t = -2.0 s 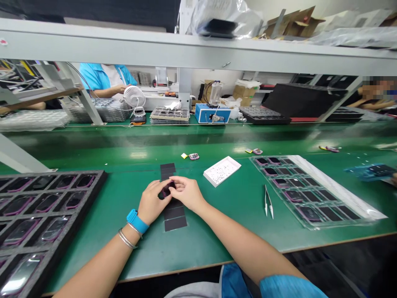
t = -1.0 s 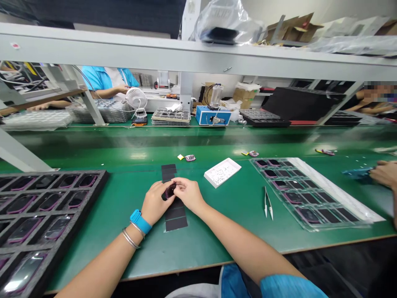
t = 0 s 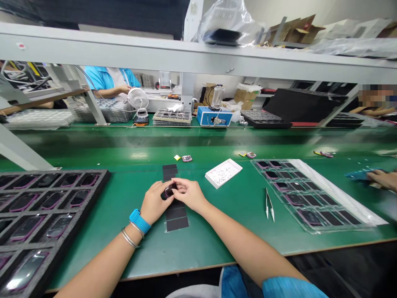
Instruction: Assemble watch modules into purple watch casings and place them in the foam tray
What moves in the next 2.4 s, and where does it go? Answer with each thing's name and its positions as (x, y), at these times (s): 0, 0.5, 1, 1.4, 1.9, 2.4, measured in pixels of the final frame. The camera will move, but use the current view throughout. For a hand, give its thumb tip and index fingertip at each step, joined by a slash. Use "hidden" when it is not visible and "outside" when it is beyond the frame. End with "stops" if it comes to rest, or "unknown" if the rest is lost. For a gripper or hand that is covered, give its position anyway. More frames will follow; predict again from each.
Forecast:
purple smartwatch body: (169, 191) (168, 191) (170, 188) (168, 189) (144, 192) outside
left hand: (171, 192)/(175, 181) (172, 192)/(175, 181) (174, 192)/(174, 181) (172, 192)/(174, 181) (146, 196)/(142, 182) outside
right hand: (174, 190)/(170, 179) (174, 190)/(170, 179) (182, 175)/(177, 174) (174, 183)/(170, 182) (190, 174)/(184, 172) (177, 177)/(177, 176)

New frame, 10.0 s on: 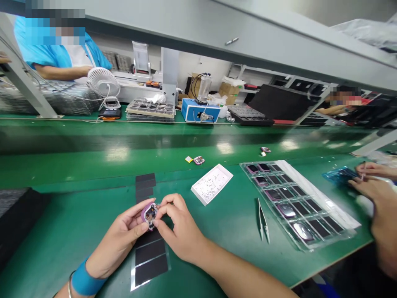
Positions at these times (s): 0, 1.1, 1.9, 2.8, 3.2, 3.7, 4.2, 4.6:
purple watch casing with yellow battery: (150, 214) (156, 222) (152, 222) (139, 210) (155, 233) (141, 223) stops
left hand: (150, 219)/(154, 199) (160, 231)/(158, 207) (152, 229)/(153, 205) (138, 214)/(142, 192) (159, 232)/(163, 218) (149, 215)/(149, 211) stops
right hand: (156, 221)/(155, 220) (164, 214)/(160, 218) (163, 219)/(161, 220) (165, 218)/(162, 212) (160, 221)/(157, 222) (166, 226)/(162, 230) (162, 225)/(161, 228) (161, 224)/(160, 229)

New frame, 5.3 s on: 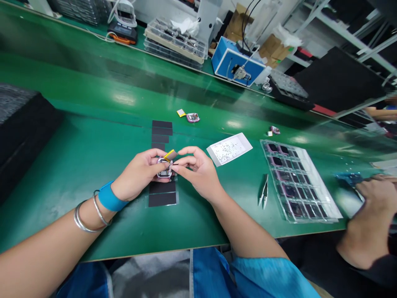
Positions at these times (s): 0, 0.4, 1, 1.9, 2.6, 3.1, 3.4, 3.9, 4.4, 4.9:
purple watch casing with yellow battery: (164, 168) (164, 168) (164, 169) (171, 171) (168, 161) (138, 135) outside outside stops
purple watch casing with yellow battery: (193, 118) (193, 118) (193, 118) (193, 118) (193, 118) (193, 118) (193, 118) (193, 118) (158, 105) (168, 176)
left hand: (178, 161)/(171, 159) (177, 162)/(171, 159) (176, 163)/(171, 160) (179, 174)/(178, 163) (174, 161)/(178, 152) (138, 132)/(139, 118) outside (146, 144)/(140, 127) (152, 145)/(148, 128) (164, 144)/(173, 158)
right hand: (173, 167)/(178, 157) (173, 169)/(170, 167) (169, 171)/(173, 165) (178, 160)/(178, 161) (172, 167)/(168, 152) (168, 167)/(171, 142) (155, 188)/(154, 162) (166, 166)/(161, 156) (161, 115)/(161, 108) (177, 165)/(158, 158)

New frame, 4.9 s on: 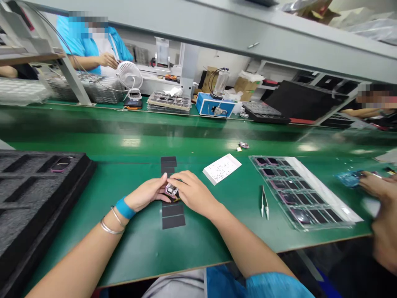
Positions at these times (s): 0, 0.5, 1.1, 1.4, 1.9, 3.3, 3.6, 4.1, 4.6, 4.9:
purple watch casing with yellow battery: (171, 190) (179, 176) (177, 177) (177, 176) (174, 175) (175, 178) (174, 178) (176, 178) (172, 174) (179, 184)
left hand: (168, 173)/(176, 183) (173, 189)/(176, 177) (173, 196)/(172, 177) (173, 198)/(172, 178) (173, 196)/(172, 177) (174, 193)/(171, 175) (175, 194)/(172, 176) (175, 190)/(172, 175) (167, 183)/(165, 169) (174, 193)/(176, 181)
right hand: (179, 187)/(165, 183) (178, 187)/(176, 187) (172, 189)/(171, 191) (174, 188)/(171, 190) (174, 188)/(171, 189) (179, 184)/(176, 183) (180, 185)/(177, 186) (177, 184)/(175, 187) (180, 188)/(177, 186) (180, 184)/(174, 182)

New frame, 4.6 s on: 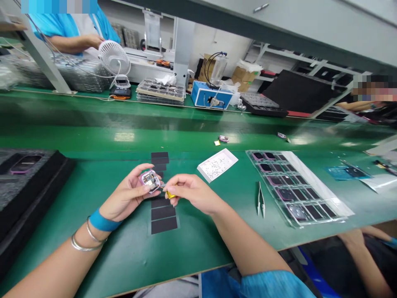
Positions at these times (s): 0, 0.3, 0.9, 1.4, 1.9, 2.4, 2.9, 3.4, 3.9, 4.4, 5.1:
purple watch casing with yellow battery: (150, 181) (161, 194) (154, 190) (156, 191) (156, 190) (156, 193) (156, 194) (157, 193) (160, 193) (156, 185) (140, 173)
left hand: (153, 185)/(153, 167) (162, 195)/(166, 181) (160, 185)/(162, 178) (160, 187)/(162, 179) (160, 186)/(163, 179) (164, 189)/(167, 182) (166, 190)/(167, 183) (164, 188)/(166, 181) (167, 194)/(169, 182) (157, 184)/(163, 173) (140, 176)/(144, 160)
right hand: (167, 192)/(165, 188) (169, 185)/(161, 183) (171, 192)/(167, 194) (171, 195)/(169, 200) (171, 186)/(171, 190) (161, 194)/(165, 191) (162, 195)/(163, 190) (162, 193)/(161, 182) (166, 182)/(163, 182) (162, 189)/(156, 193) (159, 188)/(164, 165)

